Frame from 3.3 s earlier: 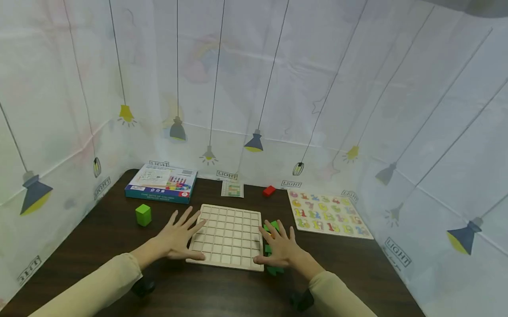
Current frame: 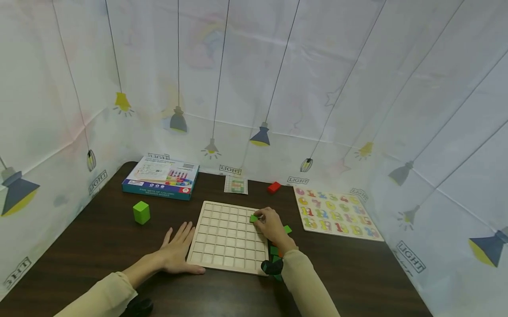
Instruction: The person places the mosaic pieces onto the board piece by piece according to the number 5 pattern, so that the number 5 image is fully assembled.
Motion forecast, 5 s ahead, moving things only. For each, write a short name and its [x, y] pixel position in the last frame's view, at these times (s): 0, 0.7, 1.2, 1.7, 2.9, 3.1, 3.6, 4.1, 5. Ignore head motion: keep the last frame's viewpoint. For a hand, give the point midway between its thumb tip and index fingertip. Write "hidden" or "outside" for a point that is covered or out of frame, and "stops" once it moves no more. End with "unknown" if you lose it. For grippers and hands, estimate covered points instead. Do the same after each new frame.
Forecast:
light green square tile: [287, 229] [287, 229] [287, 229] [287, 229] [287, 229] [285, 226] [281, 221] [261, 216] [242, 217]
right hand: [263, 217] [260, 217] [259, 217] [272, 214] [296, 223] [295, 223] [290, 219] [272, 213] [253, 213]

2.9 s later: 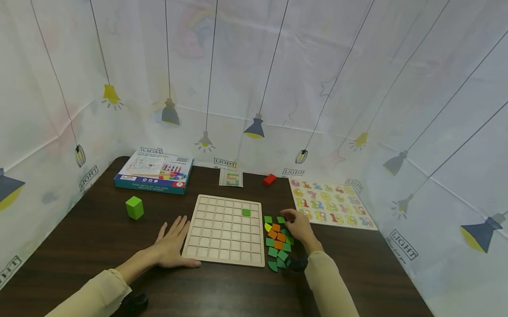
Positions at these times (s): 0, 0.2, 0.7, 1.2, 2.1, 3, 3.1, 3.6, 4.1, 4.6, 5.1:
light green square tile: [280, 219] [281, 219] [276, 214] [256, 209] [237, 211] stops
right hand: [291, 215] [290, 215] [286, 211] [268, 206] [248, 207] [255, 206] [258, 205] [272, 209] [278, 214] stops

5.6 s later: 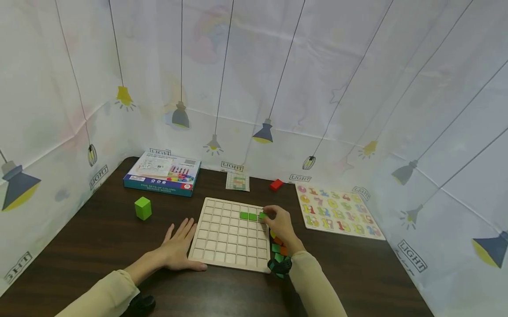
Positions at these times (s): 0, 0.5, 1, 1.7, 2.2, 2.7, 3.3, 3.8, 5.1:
light green square tile: [262, 216] [250, 211] [243, 211] [235, 214] stops
right hand: [272, 212] [259, 209] [252, 208] [244, 210] [244, 210] [251, 209] [272, 216] [290, 225] [298, 227]

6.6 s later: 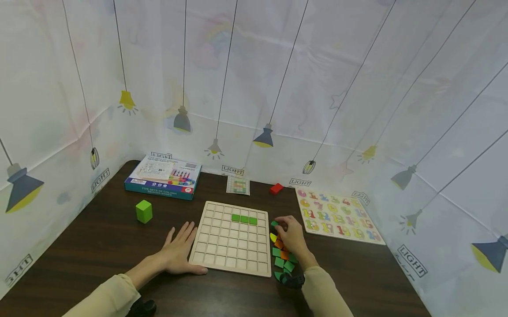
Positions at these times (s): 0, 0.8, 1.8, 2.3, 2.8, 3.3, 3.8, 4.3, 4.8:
dark green quarter-circle tile: [275, 224] [243, 215] [227, 216] stops
right hand: [283, 221] [254, 213] [238, 213] [239, 212] [256, 211] [279, 219] [288, 227] stops

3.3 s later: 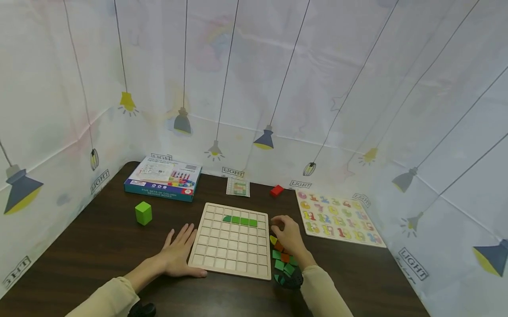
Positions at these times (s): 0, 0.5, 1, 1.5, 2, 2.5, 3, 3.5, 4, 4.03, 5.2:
orange square tile: [282, 238] [282, 238] [282, 237] [281, 234] [274, 227] [255, 223] [238, 223] [227, 224] stops
right hand: [280, 221] [289, 229] [290, 233] [289, 229] [283, 222] [264, 218] [248, 218] [237, 219] [236, 220] [236, 220] [267, 224]

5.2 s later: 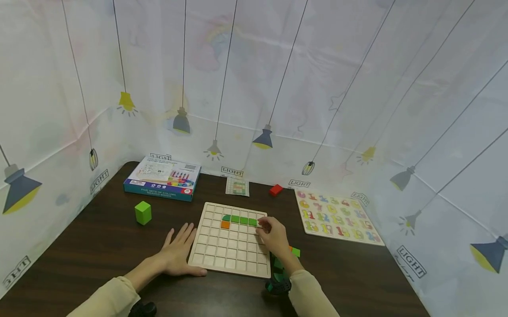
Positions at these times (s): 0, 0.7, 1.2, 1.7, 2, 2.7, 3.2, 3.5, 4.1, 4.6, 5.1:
orange square tile: [278, 245] [278, 245] [278, 243] [280, 240] [278, 236] [253, 231] [234, 230] [227, 231] stops
right hand: [266, 223] [284, 234] [285, 237] [287, 236] [285, 232] [262, 227] [243, 225] [236, 226] [233, 226] [236, 226] [257, 226]

